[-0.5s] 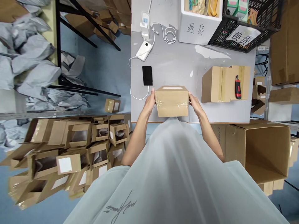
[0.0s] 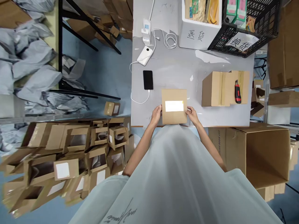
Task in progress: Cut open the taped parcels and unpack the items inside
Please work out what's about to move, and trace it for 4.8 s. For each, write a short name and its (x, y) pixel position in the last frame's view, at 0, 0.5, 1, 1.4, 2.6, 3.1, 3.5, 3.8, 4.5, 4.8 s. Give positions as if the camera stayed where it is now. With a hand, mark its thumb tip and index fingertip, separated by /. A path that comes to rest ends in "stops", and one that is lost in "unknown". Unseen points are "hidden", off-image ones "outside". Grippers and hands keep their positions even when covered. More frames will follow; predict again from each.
small taped cardboard box with white labels: (174, 106) (174, 106) (172, 92) (176, 101) (173, 100) stops
left hand: (161, 104)/(164, 105) (158, 92)/(162, 96) (159, 96)/(158, 93) (164, 106)/(162, 102) (155, 105)/(153, 101) (159, 112)/(157, 106) (173, 109)/(171, 101) (197, 109)/(195, 99) (223, 100)/(217, 90) (225, 99)/(221, 90)
right hand: (184, 110)/(185, 107) (184, 96)/(181, 100) (188, 98)/(186, 92) (188, 101)/(187, 97) (192, 100)/(190, 97) (187, 107)/(188, 102) (208, 113)/(206, 111) (237, 109)/(240, 110) (249, 96)/(251, 96) (252, 91)/(255, 89)

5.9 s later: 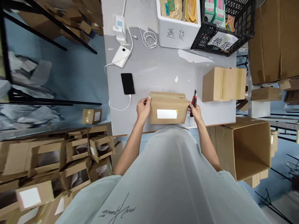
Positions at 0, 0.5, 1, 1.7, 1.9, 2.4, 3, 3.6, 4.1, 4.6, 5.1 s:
small taped cardboard box with white labels: (169, 108) (177, 105) (176, 108) (174, 108) (175, 107) (177, 108) (176, 109) (167, 109) (185, 108) (182, 109) (181, 109)
red and black utility knife: (193, 104) (205, 106) (181, 105) (175, 109) (171, 109) (185, 108) (201, 111) (189, 106) (202, 104) (199, 107) (178, 116)
left hand: (150, 98)/(151, 101) (164, 114)/(159, 105) (165, 112)/(162, 100) (163, 114)/(163, 101) (164, 114)/(163, 101) (165, 113)/(164, 101) (166, 111)/(161, 101) (151, 109)/(143, 104) (169, 107)/(163, 101) (166, 105)/(166, 99) (166, 105)/(167, 100)
right hand: (188, 101)/(187, 102) (196, 107)/(196, 107) (178, 109)/(176, 105) (168, 112)/(172, 110) (168, 109)/(171, 109) (188, 109)/(187, 108) (203, 112)/(203, 113) (189, 107)/(190, 112) (200, 106)/(199, 106) (195, 109)/(196, 103) (174, 122)/(173, 113)

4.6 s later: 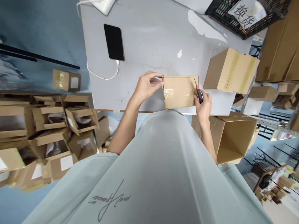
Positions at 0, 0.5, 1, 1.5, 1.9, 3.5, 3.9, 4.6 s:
small taped cardboard box with white labels: (180, 92) (179, 92) (180, 92) (179, 92) (180, 93) (181, 94) (183, 94) (184, 97)
red and black utility knife: (199, 94) (171, 100) (166, 100) (165, 102) (169, 112) hidden (173, 104) (174, 111)
left hand: (164, 84)/(164, 77) (164, 84)/(166, 79) (163, 84)/(166, 78) (163, 84)/(165, 78) (163, 84)/(165, 80) (169, 89)/(173, 88) (174, 91)/(178, 90) (173, 93)/(177, 92)
right hand: (196, 96)/(198, 88) (171, 105)/(171, 95) (169, 111)/(170, 97) (170, 114)/(170, 102) (173, 121)/(172, 109) unknown

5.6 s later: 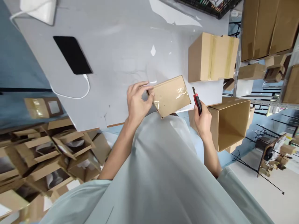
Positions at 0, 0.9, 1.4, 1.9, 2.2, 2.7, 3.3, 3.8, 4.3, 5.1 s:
small taped cardboard box with white labels: (171, 96) (169, 92) (167, 93) (171, 96) (173, 97) (174, 97) (175, 99) (168, 80) (173, 80) (173, 80)
red and black utility knife: (197, 103) (187, 96) (188, 91) (192, 100) (192, 102) (193, 108) (198, 103) (194, 66) (194, 101) (183, 111)
left hand: (155, 92)/(154, 88) (183, 96)/(183, 87) (185, 95)/(184, 88) (188, 97)/(187, 93) (189, 98)/(188, 94) (188, 100)/(188, 92) (168, 94)/(164, 80) (155, 98)/(150, 86) (162, 105)/(167, 102) (170, 105)/(165, 101)
right hand: (196, 106)/(197, 99) (189, 102)/(188, 94) (191, 105)/(191, 90) (192, 109)/(194, 97) (193, 113)/(195, 100) (195, 120)/(196, 107) (194, 105)/(195, 104) (192, 70)/(190, 69) (191, 107)/(190, 105) (187, 116)/(184, 108)

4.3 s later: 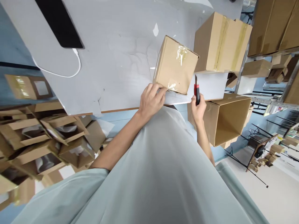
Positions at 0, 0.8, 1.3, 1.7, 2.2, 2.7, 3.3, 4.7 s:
small taped cardboard box with white labels: (176, 65) (176, 66) (178, 67) (178, 68) (179, 68) (180, 67) (177, 80) (167, 82)
red and black utility knife: (197, 92) (184, 102) (184, 96) (184, 96) (183, 96) (184, 97) (188, 98) (194, 75)
left hand: (162, 93)/(168, 90) (170, 95)/(165, 90) (175, 91)/(170, 88) (178, 91)/(174, 85) (178, 93)/(174, 86) (178, 93)/(175, 88) (163, 96)/(165, 94) (142, 80)/(135, 72)
right hand: (193, 98)/(192, 96) (188, 108)/(184, 99) (192, 104)/(185, 91) (191, 104)/(184, 91) (186, 103)/(181, 91) (179, 103)/(183, 97) (187, 101)/(186, 95) (190, 77)/(188, 80)

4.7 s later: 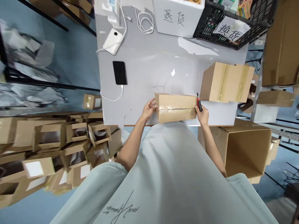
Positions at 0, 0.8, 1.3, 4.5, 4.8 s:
red and black utility knife: (199, 104) (171, 110) (169, 109) (196, 106) (195, 108)
left hand: (158, 106)/(155, 99) (160, 113)/(161, 103) (161, 113)/(163, 103) (158, 104)/(153, 99) (167, 111)/(163, 98)
right hand: (195, 106)/(195, 107) (170, 112)/(171, 110) (167, 111)/(171, 109) (191, 108)/(190, 105) (193, 110)/(193, 104)

